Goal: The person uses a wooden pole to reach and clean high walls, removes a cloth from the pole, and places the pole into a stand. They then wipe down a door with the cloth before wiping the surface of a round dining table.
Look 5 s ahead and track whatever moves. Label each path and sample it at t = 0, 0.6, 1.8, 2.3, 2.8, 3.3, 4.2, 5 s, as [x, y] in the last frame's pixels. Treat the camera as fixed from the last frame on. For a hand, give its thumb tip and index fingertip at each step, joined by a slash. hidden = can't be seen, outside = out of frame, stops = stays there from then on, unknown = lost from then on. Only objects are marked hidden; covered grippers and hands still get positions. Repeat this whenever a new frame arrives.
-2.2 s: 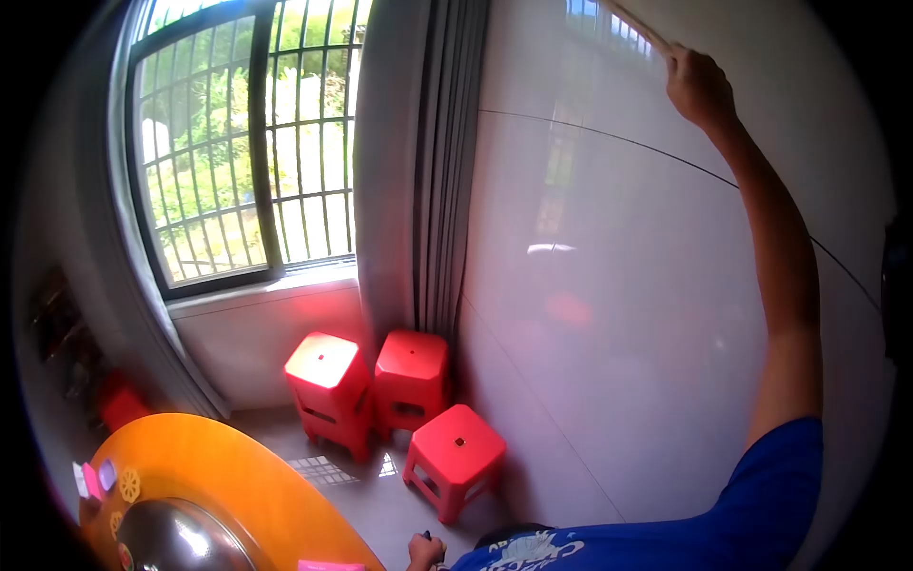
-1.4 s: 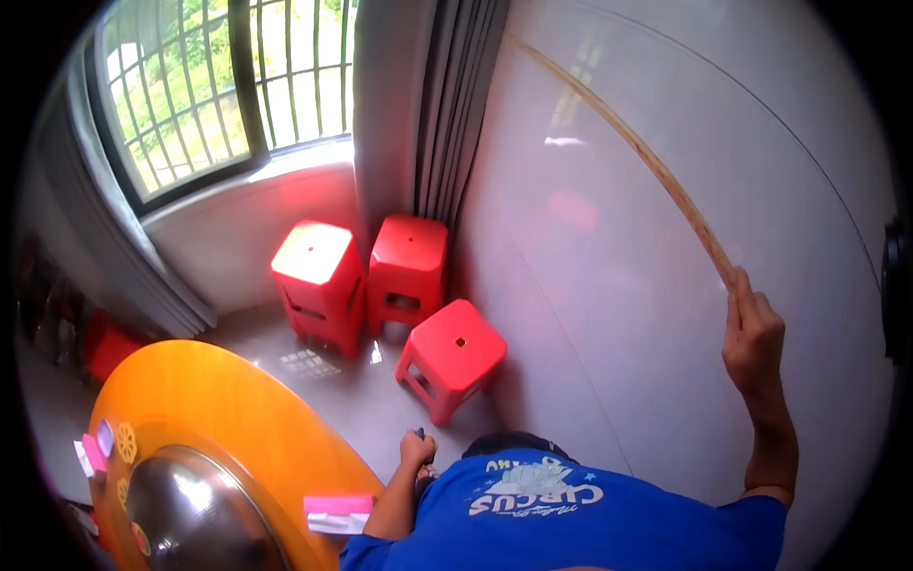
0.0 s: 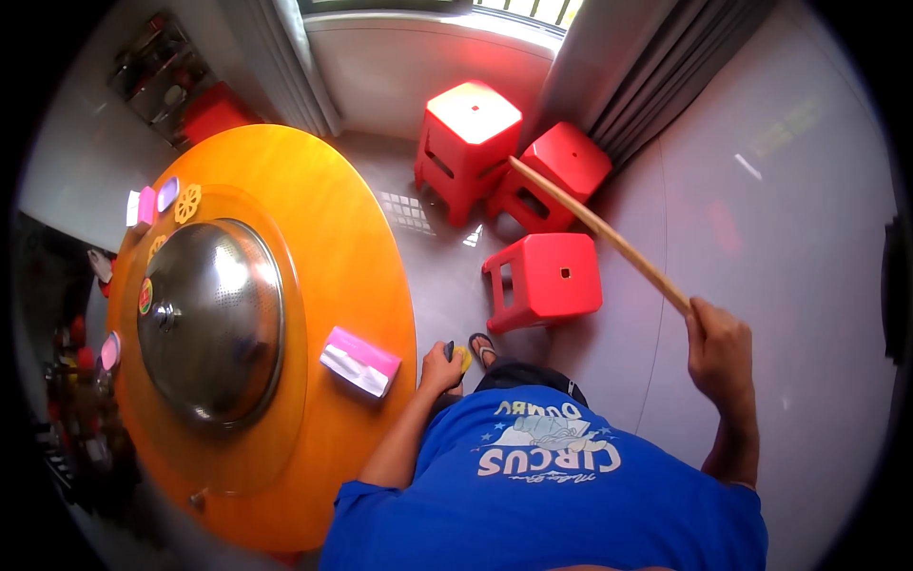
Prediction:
long wooden pole: [606, 233] [559, 78] hidden outside [175, 414] [231, 546] outside outside
yellow and gray cloth: [456, 357] [460, 351] hidden [442, 384] outside hidden outside outside
left hand: [461, 351]/[447, 350] [461, 346]/[446, 350] [456, 343]/[445, 346] [435, 378]/[427, 375] unknown
right hand: [691, 313]/[693, 303] [620, 103]/[623, 111] outside [483, 182]/[494, 185] [400, 404]/[415, 392] [388, 532]/[398, 523] outside outside

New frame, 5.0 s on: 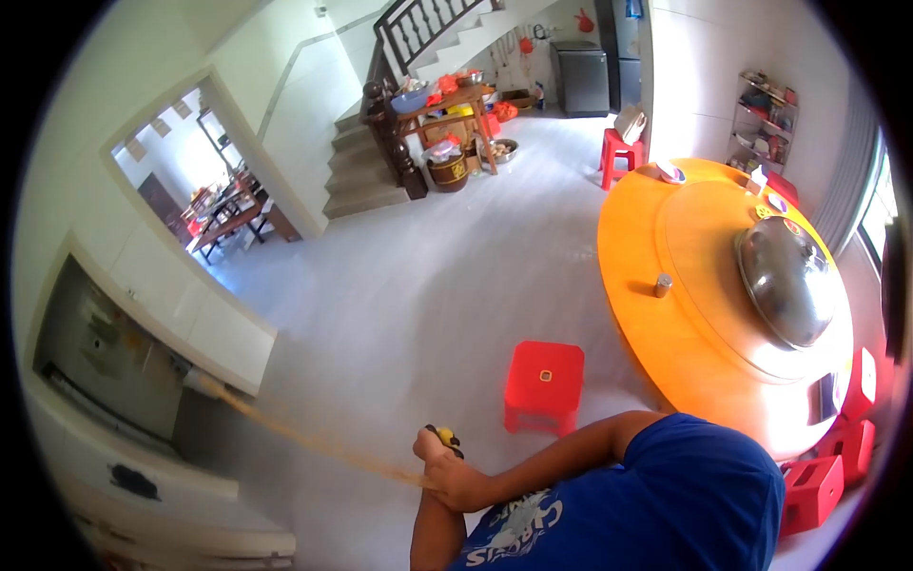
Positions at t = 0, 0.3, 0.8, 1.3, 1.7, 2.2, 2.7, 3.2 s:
long wooden pole: [314, 443] [302, 390] [317, 289] [395, 194] [438, 146] [530, 112] [635, 114] [648, 114]
yellow and gray cloth: [445, 438] [425, 406] [405, 320] [446, 254] [489, 202] [527, 168] [507, 183] [539, 149]
left hand: [432, 437]/[438, 436] [413, 417]/[417, 419] [397, 315]/[398, 319] [441, 250]/[441, 257] [485, 194]/[484, 202] [530, 158]/[528, 162] [510, 181]/[507, 182] [541, 147]/[537, 150]
right hand: [435, 485]/[434, 480] [394, 437]/[394, 431] [368, 332]/[378, 337] [415, 238]/[422, 239] [459, 179]/[463, 182] [528, 137]/[530, 145] [621, 125]/[620, 131] [637, 124]/[635, 129]

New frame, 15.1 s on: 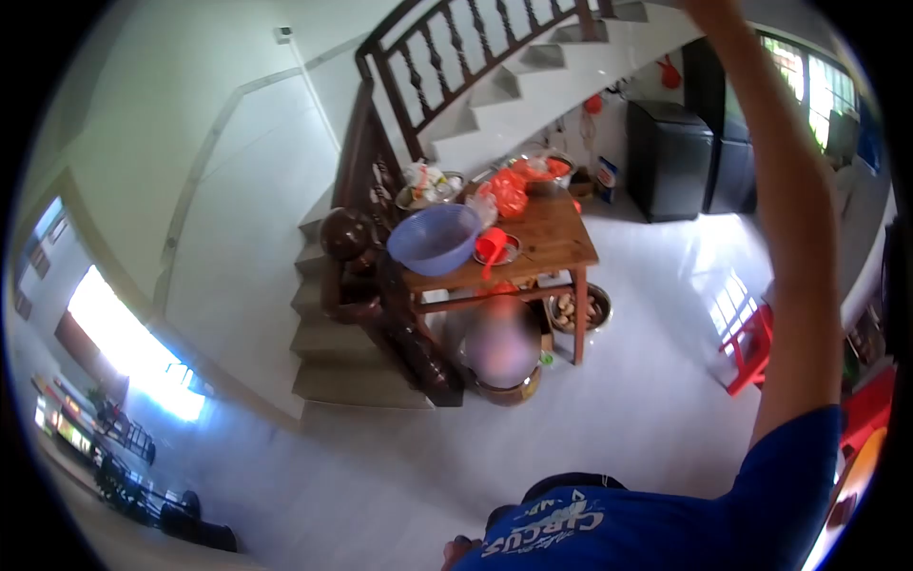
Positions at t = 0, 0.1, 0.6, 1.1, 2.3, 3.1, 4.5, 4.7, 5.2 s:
long wooden pole: hidden hidden [587, 262] [630, 210] [550, 124] [632, 105] [741, 77] [738, 70] [732, 168]
yellow and gray cloth: hidden [471, 535] [474, 512] [544, 464] hidden [610, 327] hidden hidden hidden

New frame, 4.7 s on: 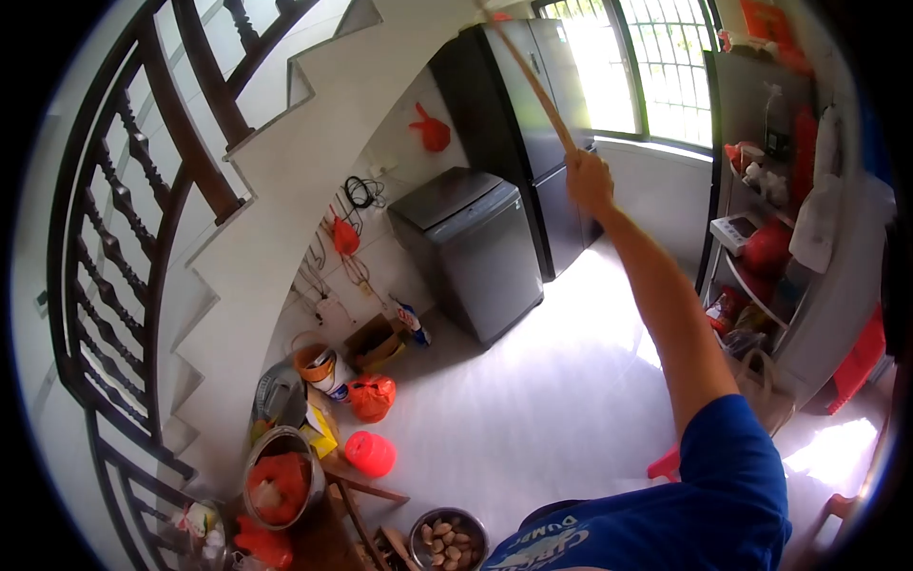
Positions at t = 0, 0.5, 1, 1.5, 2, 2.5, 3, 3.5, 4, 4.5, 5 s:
long wooden pole: [534, 80] [584, 321] [605, 503] [609, 518] [596, 512] [595, 533] outside hidden hidden hidden hidden
left hand: [463, 542]/[459, 549] outside outside outside outside outside unknown
right hand: [573, 154]/[578, 166] [584, 424]/[592, 423] [630, 522]/[635, 517] [627, 517]/[630, 509] [587, 494]/[583, 489] [582, 521]/[579, 514] outside outside unknown

